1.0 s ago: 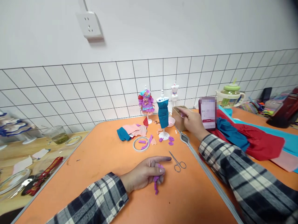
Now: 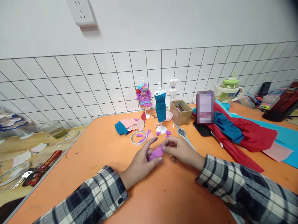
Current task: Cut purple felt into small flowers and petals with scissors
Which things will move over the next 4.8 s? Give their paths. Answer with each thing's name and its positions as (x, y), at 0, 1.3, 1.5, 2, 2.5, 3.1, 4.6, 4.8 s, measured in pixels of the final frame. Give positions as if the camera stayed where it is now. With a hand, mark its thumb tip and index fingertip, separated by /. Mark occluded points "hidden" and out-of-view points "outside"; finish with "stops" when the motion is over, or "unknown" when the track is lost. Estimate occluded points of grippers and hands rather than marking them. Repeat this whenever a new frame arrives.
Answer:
purple felt strip: (156, 154) (169, 144) (170, 147) (161, 151) (159, 147) (153, 145) (154, 150) (154, 153)
small metal scissors: (174, 156) (174, 156) (174, 156) (174, 156) (174, 156) hidden (166, 159) (166, 164)
left hand: (163, 159)/(157, 141) (163, 159)/(161, 152) (156, 153)/(157, 153) (161, 158)/(159, 159) (156, 150)/(154, 152) (152, 146)/(152, 146) (155, 150)/(155, 140) (155, 154)/(158, 143)
right hand: (162, 149)/(163, 149) (180, 127)/(181, 128) (177, 129)/(179, 130) (170, 134)/(171, 135) (171, 136)/(171, 136) unknown

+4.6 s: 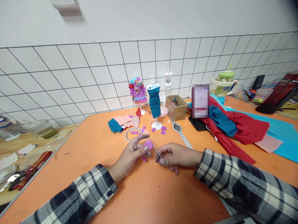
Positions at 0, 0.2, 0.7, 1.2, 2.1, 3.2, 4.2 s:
purple felt strip: (148, 147) (147, 150) (147, 153) (147, 155) (148, 161) (142, 148) (145, 141)
small metal scissors: (160, 156) (159, 161) (161, 164) (159, 165) (159, 165) (164, 145) (160, 138)
left hand: (149, 147)/(149, 137) (148, 152)/(152, 140) (151, 154)/(149, 156) (152, 156)/(149, 160) (155, 162)/(151, 167) (146, 144)/(144, 148) (150, 146)/(147, 132)
right hand: (157, 164)/(157, 163) (158, 171)/(156, 168) (162, 173)/(157, 171) (163, 177)/(157, 173) (162, 174)/(159, 175) (163, 153)/(165, 148) (162, 144)/(155, 139)

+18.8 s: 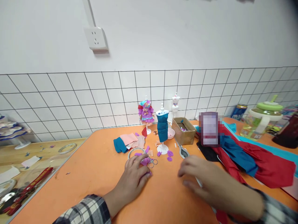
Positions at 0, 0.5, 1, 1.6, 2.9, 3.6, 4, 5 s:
purple felt strip: (150, 181) (153, 184) (159, 179) (165, 184) (163, 181) (165, 181) (163, 181) (162, 184)
left hand: (147, 173)/(149, 175) (158, 186)/(158, 189) (160, 191)/(161, 185) (160, 203)/(171, 196) (164, 199)/(162, 194) (163, 195)/(162, 194) stops
right hand: (192, 175)/(185, 176) (156, 186)/(156, 182) (167, 166)/(166, 168) (167, 168)/(163, 163) (169, 192)/(169, 197) (170, 191)/(171, 197) (170, 190)/(169, 195) (169, 189)/(170, 194)

